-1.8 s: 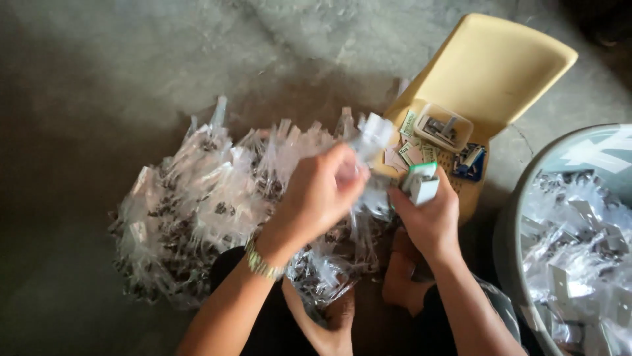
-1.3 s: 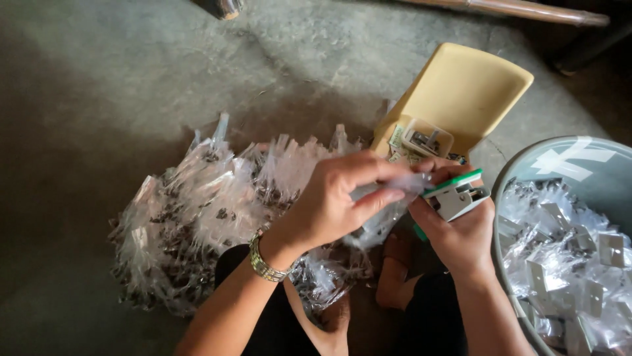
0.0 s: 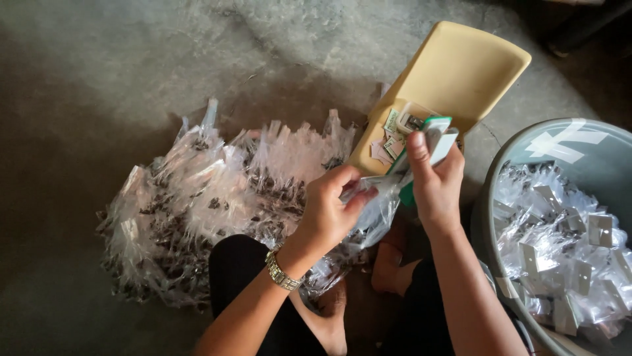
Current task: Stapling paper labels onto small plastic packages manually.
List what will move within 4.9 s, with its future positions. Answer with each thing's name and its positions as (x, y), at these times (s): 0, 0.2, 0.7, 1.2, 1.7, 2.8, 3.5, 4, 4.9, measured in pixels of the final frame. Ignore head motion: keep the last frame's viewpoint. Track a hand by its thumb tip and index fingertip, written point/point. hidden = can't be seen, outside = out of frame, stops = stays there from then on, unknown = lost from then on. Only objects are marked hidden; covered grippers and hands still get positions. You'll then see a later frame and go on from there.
green and white stapler: (425, 150) (431, 155) (456, 159) (415, 160) (426, 198) (422, 203) (593, 196) (611, 224) (555, 211)
bunch of clear plastic packets: (373, 210) (377, 210) (364, 207) (377, 221) (373, 201) (369, 236) (490, 223) outside hidden
left hand: (379, 192)/(365, 185) (380, 193)/(371, 188) (368, 193)/(362, 185) (384, 205)/(373, 198) (390, 197)/(358, 169) (373, 219)/(371, 158) (348, 271)/(358, 257) (328, 268)/(335, 255) (412, 177)/(411, 178)
right hand: (408, 129)/(411, 152) (450, 119)/(430, 146) (498, 124)/(466, 136) (407, 132)/(403, 155) (397, 201)/(415, 192) (394, 217)/(410, 203) (555, 187)/(587, 192) (623, 212)/(615, 217) (535, 210)/(539, 207)

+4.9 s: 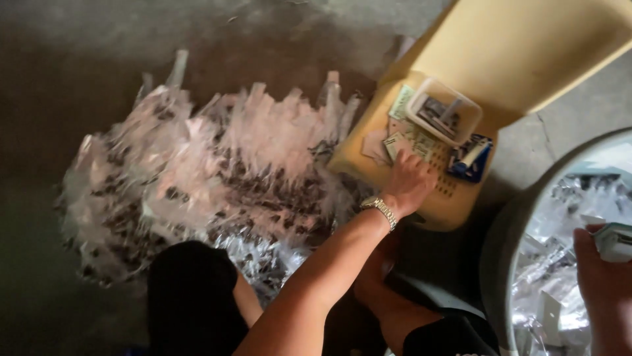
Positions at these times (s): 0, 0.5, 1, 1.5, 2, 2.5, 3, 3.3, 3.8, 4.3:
green and white stapler: (614, 242) (475, 179) (315, 220) (341, 222) (286, 216) (292, 262) (290, 232) (282, 209) (324, 198) (318, 203)
green printed paper label: (403, 148) (352, 174) (276, 211) (302, 204) (227, 215) (186, 280) (218, 270) (249, 259) (284, 195) (278, 203)
bunch of clear plastic packets: hidden hidden hidden (226, 188) (155, 293) (189, 323) (226, 313) (260, 292) (267, 206) (271, 223)
left hand: (428, 176)/(427, 177) (394, 202)/(406, 191) (159, 216)/(161, 214) (220, 205)/(212, 204) (188, 298)/(141, 270) outside/(160, 328) (228, 265)/(211, 268) (264, 260)/(244, 259) (185, 177)/(186, 171) (177, 193)/(178, 192)
right hand: (585, 236)/(592, 233) (460, 174)/(449, 180) (299, 223)/(307, 205) (321, 224)/(333, 206) (251, 228)/(265, 210) (240, 277)/(269, 253) (290, 196)/(272, 203) (265, 179)/(278, 188) (304, 202)/(313, 192) (297, 206)/(303, 195)

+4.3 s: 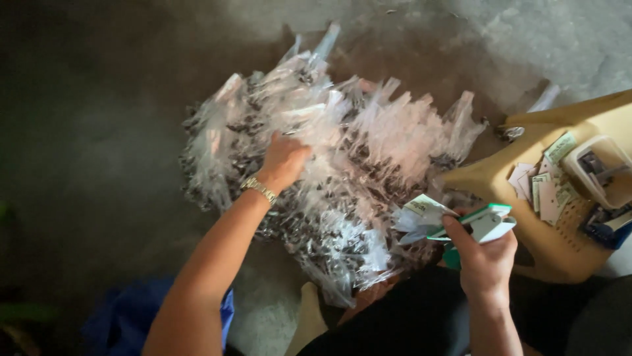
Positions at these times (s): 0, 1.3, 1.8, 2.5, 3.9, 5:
green and white stapler: (478, 227) (470, 220) (538, 275) (516, 276) (566, 288) (506, 224)
green printed paper label: (429, 210) (409, 200) (427, 241) hidden (450, 261) (449, 234)
bunch of clear plastic packets: (413, 225) (410, 226) (424, 257) (437, 297) (457, 291) (441, 266)
left hand: (303, 159)/(304, 158) (395, 167)/(378, 166) (392, 212)/(435, 156) (513, 298)/(513, 298) (464, 295)/(496, 289) (446, 243)/(437, 235)
right hand: (452, 221)/(459, 213) (423, 215)/(452, 212) (454, 261)/(498, 258) (457, 264)/(485, 251) (492, 280)/(527, 265) (526, 193)/(511, 200)

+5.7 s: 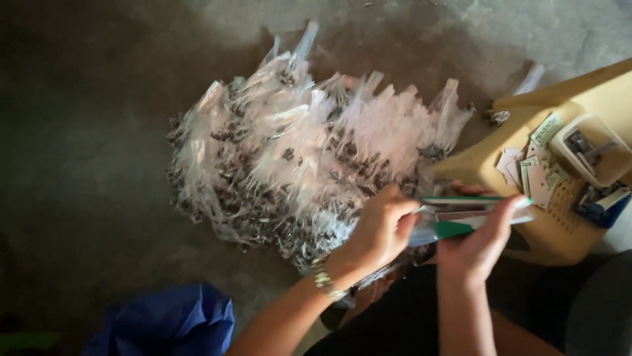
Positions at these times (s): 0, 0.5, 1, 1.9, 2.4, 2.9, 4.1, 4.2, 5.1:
green and white stapler: (472, 214) (442, 197) (411, 190) (412, 188) (523, 215) outside (629, 213) outside (630, 242)
green printed paper label: (425, 208) (328, 168) (367, 177) (374, 176) (465, 181) (550, 234) (508, 247) (519, 236) (473, 218)
bunch of clear plastic packets: (423, 229) (343, 192) (363, 199) (371, 196) (448, 205) (510, 273) (498, 294) (495, 281) (449, 251)
left hand: (411, 216)/(420, 213) (319, 179)/(323, 182) (362, 184)/(363, 171) (312, 125)/(310, 131) (471, 154)/(448, 162) (580, 264)/outside (542, 266)/(534, 249) (522, 250)/(507, 232) (461, 223)/(448, 210)
right hand: (526, 201)/(484, 194) (481, 179)/(457, 179) (380, 196)/(395, 186) (382, 193)/(396, 186) (471, 198)/(496, 199) (548, 255)/(602, 239) outside/(605, 209) outside/(609, 213) outside

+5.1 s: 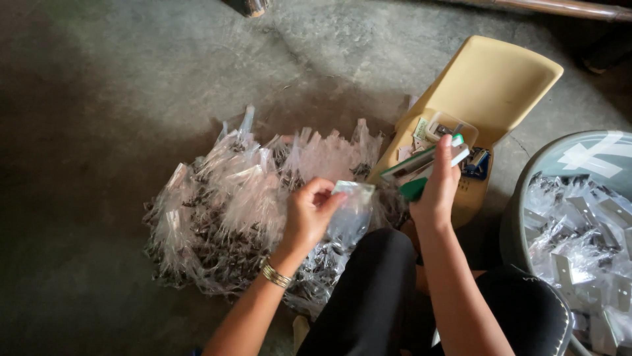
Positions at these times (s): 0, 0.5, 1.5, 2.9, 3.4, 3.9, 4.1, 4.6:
green and white stapler: (427, 166) (380, 165) (390, 199) (566, 223) (614, 266) (532, 281) (556, 274) (505, 199)
green printed paper label: (354, 190) (354, 200) (366, 178) (530, 226) (611, 244) hidden hidden hidden
bunch of clear plastic packets: (350, 218) (364, 229) (361, 205) (478, 253) outside hidden hidden hidden
green printed paper label: hidden hidden hidden hidden hidden (420, 175) (410, 165) (379, 184)
left hand: (349, 196)/(338, 191) (371, 210)/(354, 193) (375, 228)/(352, 165) (381, 268)/(388, 247) (381, 209)/(391, 193) (396, 195)/(418, 173) (416, 189)/(416, 188) (428, 158)/(433, 150)
right hand: (453, 131)/(436, 146) (367, 142)/(373, 164) (370, 202)/(389, 194) (542, 230)/(573, 216) (623, 254)/outside (525, 290)/(531, 279) (536, 278)/(552, 268) (485, 204)/(493, 184)

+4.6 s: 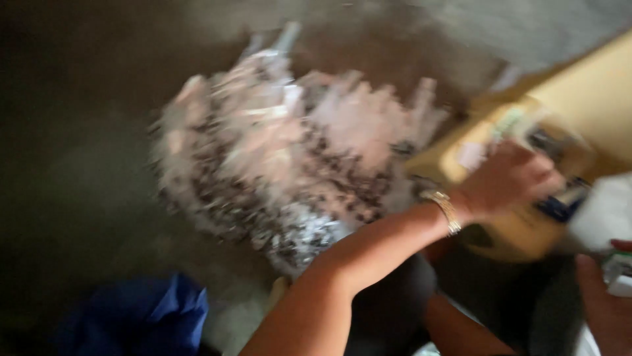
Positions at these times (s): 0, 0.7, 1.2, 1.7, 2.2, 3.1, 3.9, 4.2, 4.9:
green and white stapler: (619, 274) (418, 219) (435, 214) (498, 204) (493, 233) (463, 193) (453, 193) (470, 201) (456, 204)
green printed paper label: (449, 185) (368, 204) (382, 191) (407, 170) (380, 213) (380, 221) (384, 190) (414, 186) (398, 187)
clear plastic packet: hidden hidden (292, 132) (373, 214) (405, 228) (384, 245) (377, 220) (391, 187) (389, 203)
clear plastic packet: hidden hidden hidden hidden hidden hidden hidden (297, 101) (316, 117)
left hand: (541, 182)/(556, 177) (266, 134)/(261, 125) (303, 118)/(295, 131) (412, 227)/(385, 175) (408, 262)/(419, 229) (391, 228)/(390, 220) (383, 200)/(379, 189) (291, 118)/(292, 109) (304, 136)/(299, 125)
right hand: (584, 265)/(614, 247) (396, 219)/(405, 208) (409, 209)/(418, 199) (429, 185)/(470, 187) (422, 218)/(467, 217) (485, 170)/(459, 167) (420, 198)/(430, 173) (439, 199)/(451, 188) (422, 203)/(439, 192)

